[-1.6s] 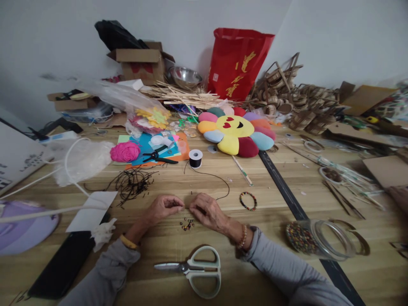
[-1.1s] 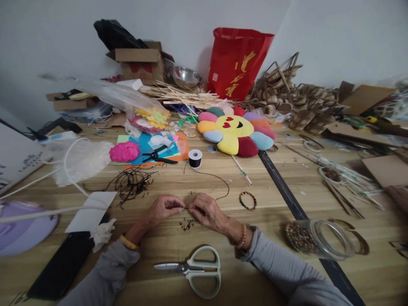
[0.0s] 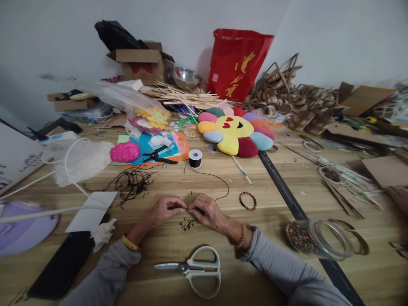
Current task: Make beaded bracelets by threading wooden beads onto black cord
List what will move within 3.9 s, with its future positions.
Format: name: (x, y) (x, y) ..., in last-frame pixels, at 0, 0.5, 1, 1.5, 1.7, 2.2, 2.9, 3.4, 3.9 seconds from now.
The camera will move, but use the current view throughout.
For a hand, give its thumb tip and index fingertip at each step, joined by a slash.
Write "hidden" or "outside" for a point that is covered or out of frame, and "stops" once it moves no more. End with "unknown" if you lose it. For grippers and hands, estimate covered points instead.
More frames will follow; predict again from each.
black cord strung with wooden beads: (188, 210) (188, 211) (189, 209) (188, 211) (188, 211) (193, 204) (194, 202) (190, 208) (189, 210)
left hand: (185, 211)/(185, 211) (186, 213)/(185, 212) (186, 210)/(183, 211) (188, 211)/(184, 213) (187, 212)/(184, 213) (187, 220)/(186, 223) (186, 214)/(185, 216) (183, 210)/(184, 209) (183, 210)/(183, 208)
right hand: (190, 210)/(189, 212) (188, 214)/(190, 213) (192, 210)/(190, 210) (188, 215)/(189, 214) (189, 213)/(188, 214) (195, 205)/(194, 209) (195, 202)/(196, 205) (192, 208)/(193, 213) (192, 210)/(192, 214)

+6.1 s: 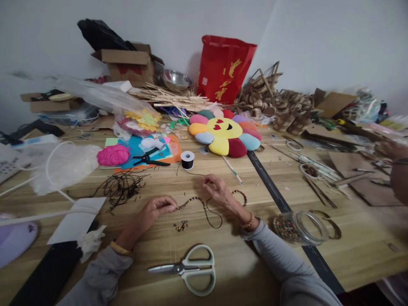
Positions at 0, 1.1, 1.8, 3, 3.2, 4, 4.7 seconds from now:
black cord strung with wooden beads: (193, 199) (191, 209) (195, 207) (189, 202) (197, 194) (200, 193) (201, 193)
left hand: (175, 208)/(174, 211) (199, 237)/(197, 246) (198, 231)/(197, 238) (183, 211)/(181, 214) (180, 208)/(180, 210) (177, 201)/(176, 205) (179, 207)/(179, 206)
right hand: (204, 185)/(202, 183) (203, 216)/(201, 219) (208, 213)/(207, 214) (190, 210)/(186, 205) (183, 212)/(183, 208) (184, 204)/(184, 209) (185, 207)/(184, 211)

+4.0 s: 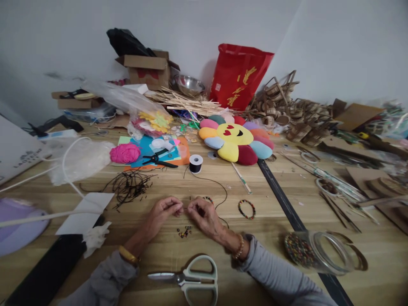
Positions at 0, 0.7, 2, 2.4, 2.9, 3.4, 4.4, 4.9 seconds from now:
left hand: (183, 205)/(181, 209) (184, 212)/(184, 210) (185, 215)/(182, 214) (185, 214)/(182, 216) (185, 214)/(182, 216) (185, 223)/(184, 224) (186, 221)/(186, 223) (182, 218)/(181, 215)
right hand: (189, 209)/(190, 214) (190, 212)/(189, 216) (186, 217)/(189, 216) (187, 217)/(187, 217) (187, 217)/(186, 218) (192, 210)/(192, 214) (192, 209)/(192, 212) (189, 214)/(189, 217)

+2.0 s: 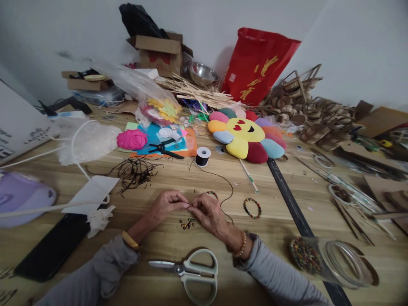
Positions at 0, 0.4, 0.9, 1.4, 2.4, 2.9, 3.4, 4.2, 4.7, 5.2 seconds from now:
left hand: (189, 206)/(186, 206) (189, 205)/(185, 207) (189, 206)/(186, 207) (188, 215)/(187, 216) (189, 213)/(189, 215) (186, 209)/(185, 206) stops
right hand: (190, 209)/(193, 208) (191, 209)/(191, 209) (191, 210)/(190, 210) (197, 203)/(196, 206) (197, 201)/(196, 205) (194, 206)/(193, 210) (193, 207)/(192, 212) (193, 208)/(191, 211) (191, 209)/(190, 212) (189, 213)/(191, 213)

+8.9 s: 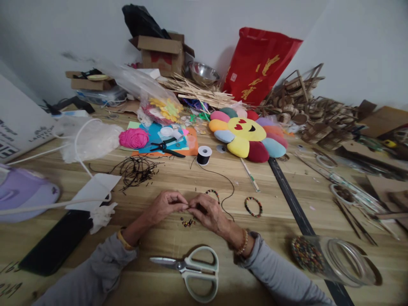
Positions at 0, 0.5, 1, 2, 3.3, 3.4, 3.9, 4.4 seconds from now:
black cord strung with wooden beads: (212, 191) (212, 191) (213, 191) (214, 192) (214, 191) (214, 191) (204, 197) (208, 197)
left hand: (188, 208)/(185, 208) (189, 207)/(185, 209) (189, 206)/(186, 208) (189, 216)/(189, 220) (168, 201)/(169, 182) (164, 191)/(162, 174) (176, 212)/(182, 193) (195, 214)/(202, 190)
right hand: (190, 211)/(190, 210) (190, 210)/(190, 211) (190, 210)/(191, 211) (196, 203)/(195, 207) (197, 201)/(197, 206) (198, 200)/(198, 205) (206, 190)/(205, 193) (210, 187)/(210, 190)

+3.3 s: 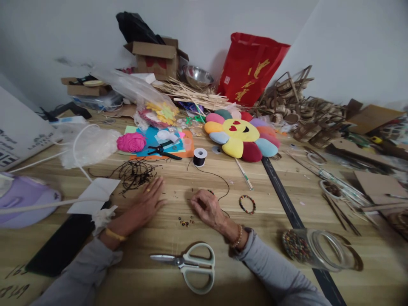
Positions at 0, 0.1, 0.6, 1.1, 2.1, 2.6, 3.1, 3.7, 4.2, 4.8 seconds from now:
black cord strung with wooden beads: (209, 191) (209, 192) (200, 197) (204, 198) (201, 200) (203, 198) (204, 195) (209, 192) stops
left hand: (166, 202)/(167, 184) (162, 193)/(159, 177) (174, 213)/(179, 194) (192, 214)/(198, 191) (171, 213)/(173, 216) (183, 215)/(184, 220) (185, 210)/(187, 211) (184, 205)/(184, 203) stops
right hand: (193, 201)/(193, 206) (194, 200)/(194, 205) (202, 191)/(201, 193) (205, 187)/(205, 191) (199, 195)/(198, 197) (204, 188)/(204, 190) (206, 186)/(206, 189) (192, 205)/(191, 208) stops

